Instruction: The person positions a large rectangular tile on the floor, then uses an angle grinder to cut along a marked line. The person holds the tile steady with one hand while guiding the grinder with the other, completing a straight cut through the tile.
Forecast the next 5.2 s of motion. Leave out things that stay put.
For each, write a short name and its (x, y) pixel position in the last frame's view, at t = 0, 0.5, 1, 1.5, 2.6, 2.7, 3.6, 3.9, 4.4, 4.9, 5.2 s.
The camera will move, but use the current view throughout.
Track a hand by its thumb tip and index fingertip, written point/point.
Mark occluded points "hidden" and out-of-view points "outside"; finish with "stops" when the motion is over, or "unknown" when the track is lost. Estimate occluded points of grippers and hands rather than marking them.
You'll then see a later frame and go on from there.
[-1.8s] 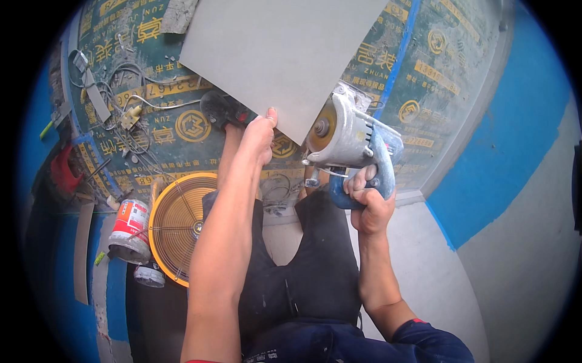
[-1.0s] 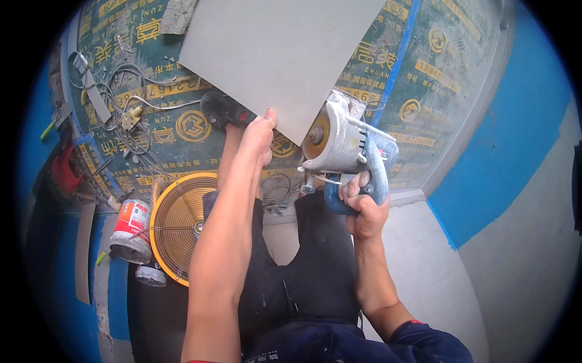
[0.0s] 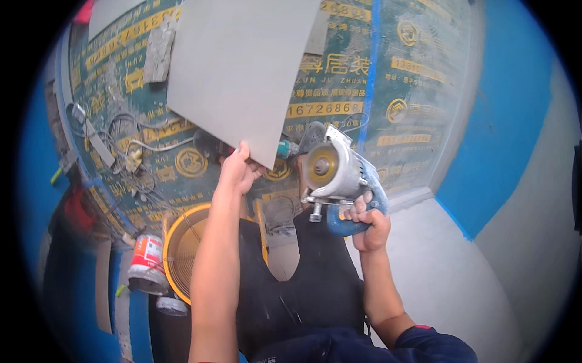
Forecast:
large light-grey rectangular tile: (242, 59) (232, 44) outside outside outside outside outside outside outside outside outside
handheld tile saw with blue handle: (340, 178) (394, 155) (364, 119) (359, 124) (383, 122) (376, 123) (384, 115) stops
left hand: (244, 141)/(257, 141) (227, 145)/(242, 144) (221, 161)/(236, 164) (223, 154)/(238, 164) (226, 159)/(233, 156) (246, 162)/(246, 161) (277, 43)/(278, 33) (300, 49)/(304, 45) (283, 138)/(300, 156) (244, 159)/(261, 165) (233, 194)/(245, 195)
right hand: (365, 216)/(367, 199) (417, 166)/(416, 162) (390, 121)/(386, 120) (382, 130)/(377, 129) (391, 142)/(387, 142) (399, 130)/(396, 130) unknown

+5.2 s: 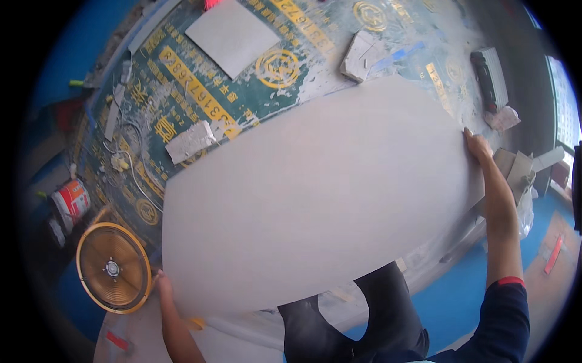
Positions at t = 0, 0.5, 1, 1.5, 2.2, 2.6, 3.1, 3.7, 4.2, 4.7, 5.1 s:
large light-grey rectangular tile: (323, 195) (334, 304) (441, 331) (495, 320) (323, 229) (311, 170) (306, 177) (277, 224) (262, 223) stops
left hand: (158, 269)/(163, 271) (113, 291)/(118, 297) unknown
right hand: (467, 129)/(476, 141) (502, 280)/(500, 290) (398, 346)/(388, 353) outside (175, 277)/(160, 265) (178, 225)/(169, 211) (171, 207)/(159, 193) (179, 186)/(174, 177) (140, 222)/(137, 219) (126, 222)/(123, 218) (132, 233)/(130, 230)

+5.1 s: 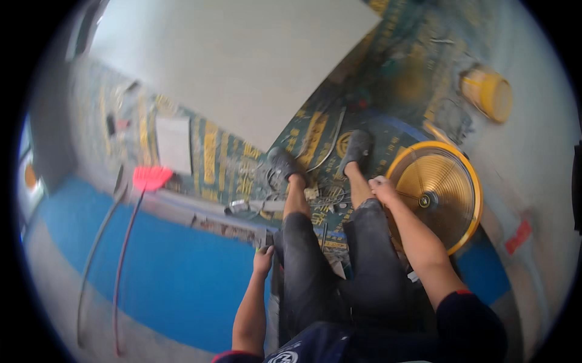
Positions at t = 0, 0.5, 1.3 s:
left hand: (277, 247)/(276, 247) (328, 249)/(328, 247) (250, 187)/(250, 185)
right hand: (373, 180)/(374, 184) (409, 181)/(410, 185) (336, 150)/(346, 153)

